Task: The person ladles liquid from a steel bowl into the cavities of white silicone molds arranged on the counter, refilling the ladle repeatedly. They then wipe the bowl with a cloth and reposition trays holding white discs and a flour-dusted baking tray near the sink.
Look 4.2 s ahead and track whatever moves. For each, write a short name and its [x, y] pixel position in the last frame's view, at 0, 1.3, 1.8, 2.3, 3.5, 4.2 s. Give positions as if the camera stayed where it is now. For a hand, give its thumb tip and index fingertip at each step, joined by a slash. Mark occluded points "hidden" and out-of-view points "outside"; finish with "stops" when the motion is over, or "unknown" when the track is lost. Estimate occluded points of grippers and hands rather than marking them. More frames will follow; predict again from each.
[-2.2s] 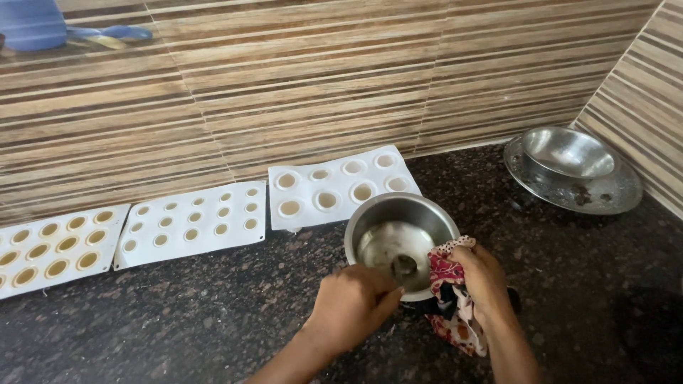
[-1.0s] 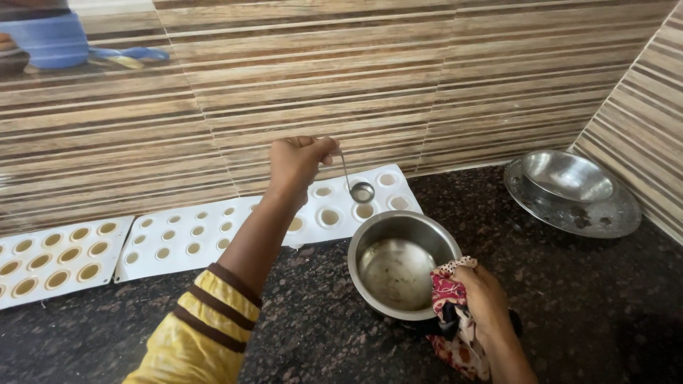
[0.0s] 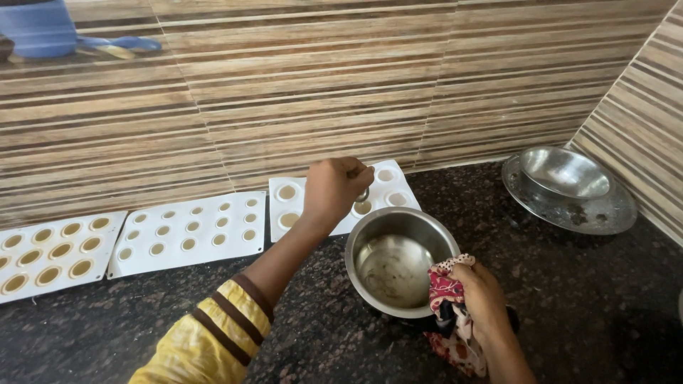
small steel ladle: [363, 194] [360, 197] [354, 200] [391, 245] [390, 264] [362, 190]
left hand: [372, 171]/[366, 178] [346, 246]/[345, 246] [316, 240]/[318, 241] [365, 263]/[363, 271] [366, 215]/[366, 228] [345, 135]/[342, 149]

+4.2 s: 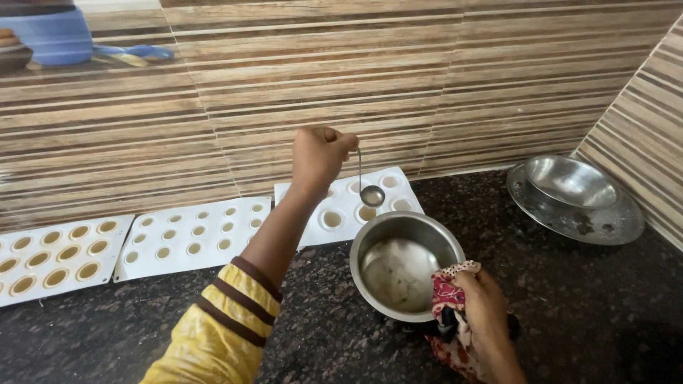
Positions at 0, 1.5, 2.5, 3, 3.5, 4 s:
small steel ladle: [370, 194] [367, 203] [391, 256] [395, 284] [381, 250] [382, 196]
deep steel pot: [408, 267] [410, 264] [406, 262] [410, 262] [413, 261] [415, 255]
left hand: [354, 139]/[351, 152] [366, 179]/[367, 186] [394, 267]/[394, 267] [382, 255]/[381, 259] [367, 199]/[361, 212] [358, 136]/[357, 146]

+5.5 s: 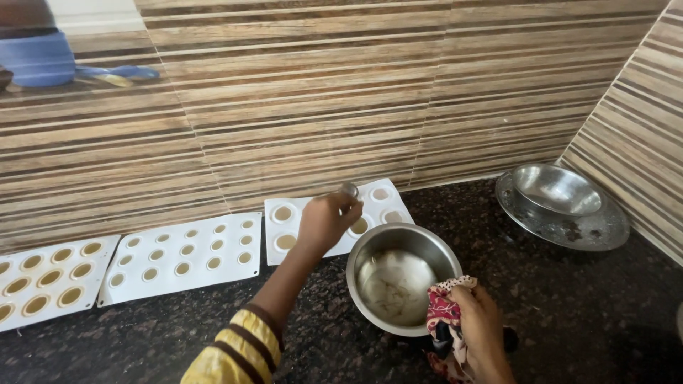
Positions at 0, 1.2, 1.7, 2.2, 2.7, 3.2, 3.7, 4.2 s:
small steel ladle: [349, 192] [374, 233] [362, 285] [364, 298] [383, 321] [366, 281] [353, 218] [334, 200]
deep steel pot: [404, 279] [405, 282] [394, 285] stops
red and cream patterned cloth: [448, 325] [449, 332] [436, 329] [433, 328] [433, 328] [438, 333] [436, 334] [431, 329]
left hand: [360, 205]/[356, 207] [317, 248]/[323, 254] [368, 317]/[363, 314] [385, 336]/[376, 340] [354, 287]/[355, 300] [337, 233]/[335, 243] [322, 161]/[320, 172] [321, 169]/[321, 175]
right hand: [455, 290]/[447, 289] [458, 290]/[450, 287] [444, 300]/[440, 296] [440, 302]/[438, 300] [440, 304]/[438, 300] [444, 296]/[437, 293] [445, 297]/[436, 297] [441, 298]/[432, 299]

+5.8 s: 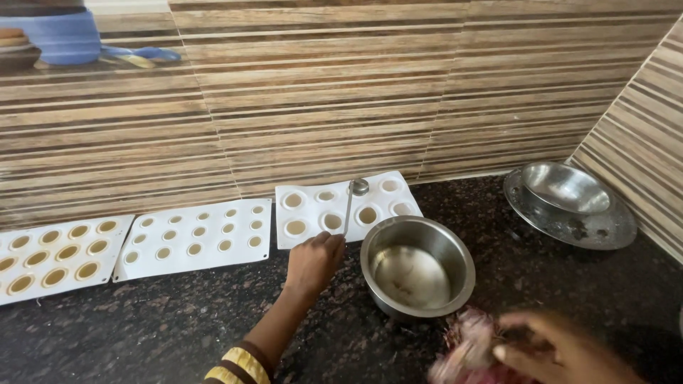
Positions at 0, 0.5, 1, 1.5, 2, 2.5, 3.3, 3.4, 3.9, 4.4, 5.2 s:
small steel ladle: [357, 189] [358, 190] [360, 191] [358, 194] [355, 193] [356, 195] [359, 178] [363, 200] [390, 262] [376, 286] [397, 312]
deep steel pot: [417, 268] [417, 268] [417, 268] [417, 268] [417, 268] [410, 272] [409, 279] [407, 281] [406, 279] [399, 281] [401, 284]
red and cream patterned cloth: [472, 354] [468, 351] [468, 351] [460, 353] [476, 318] [469, 317] [454, 325] [453, 327] [444, 330] [436, 331] [436, 335]
left hand: [342, 243]/[338, 241] [342, 245]/[337, 243] [341, 244]/[337, 242] [339, 246]/[335, 244] [334, 244]/[330, 244] [338, 256]/[333, 254] [318, 240]/[318, 240] [322, 263]/[321, 263] [371, 335]/[365, 332] [386, 353]/[373, 358] [385, 294]/[382, 301]

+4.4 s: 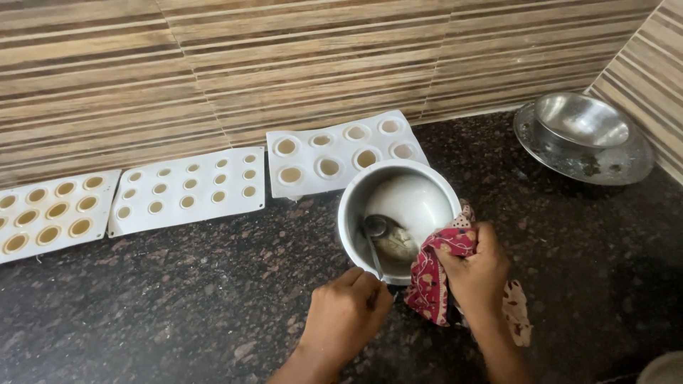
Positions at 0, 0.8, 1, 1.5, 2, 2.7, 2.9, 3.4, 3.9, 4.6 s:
small steel ladle: [375, 227] [397, 252] [391, 251] [377, 212] [383, 175] [352, 108] [349, 114] [353, 115] [364, 124] [363, 136]
deep steel pot: [400, 222] [402, 225] [408, 224] [417, 215] [410, 215] [410, 220] [409, 219] [410, 216] stops
left hand: [384, 292]/[372, 296] [384, 234]/[381, 241] [369, 211]/[369, 221] [352, 160]/[348, 171] [349, 114]/[341, 124] [336, 54]/[332, 68] [339, 66]/[336, 78] [355, 89]/[349, 96] [368, 147]/[364, 148] [340, 208]/[336, 204]
right hand: [437, 246]/[460, 234] [438, 249]/[462, 239] [445, 247]/[466, 241] [465, 234]/[465, 229] [458, 233]/[457, 230] [459, 239]/[456, 233] [458, 237]/[453, 232] [460, 236]/[456, 232] [462, 240]/[457, 236] [464, 242]/[461, 235]

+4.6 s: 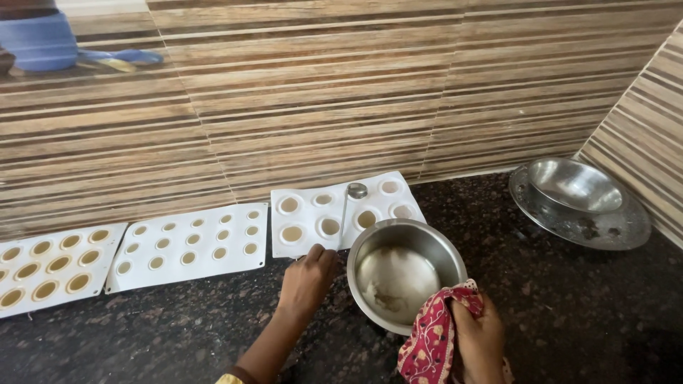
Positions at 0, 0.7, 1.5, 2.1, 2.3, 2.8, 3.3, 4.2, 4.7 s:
small steel ladle: [355, 193] [358, 188] [374, 280] [380, 290] [392, 300] [383, 266] [388, 221] [356, 176] [360, 180]
deep steel pot: [407, 276] [399, 273] [398, 271] [397, 274] [399, 274] [404, 274] [417, 267] stops
left hand: [332, 264]/[328, 259] [310, 267]/[308, 266] [370, 345]/[364, 343] [387, 345]/[375, 346] [374, 313]/[374, 314] [338, 235]/[340, 240] [357, 162]/[355, 170] [353, 145]/[344, 152] [359, 195]/[356, 195]
right hand: [457, 300]/[454, 293] [443, 299]/[452, 295] [431, 306]/[450, 302] [429, 305]/[450, 301] [430, 308]/[453, 303] [437, 306]/[456, 306] [460, 297]/[465, 291] stops

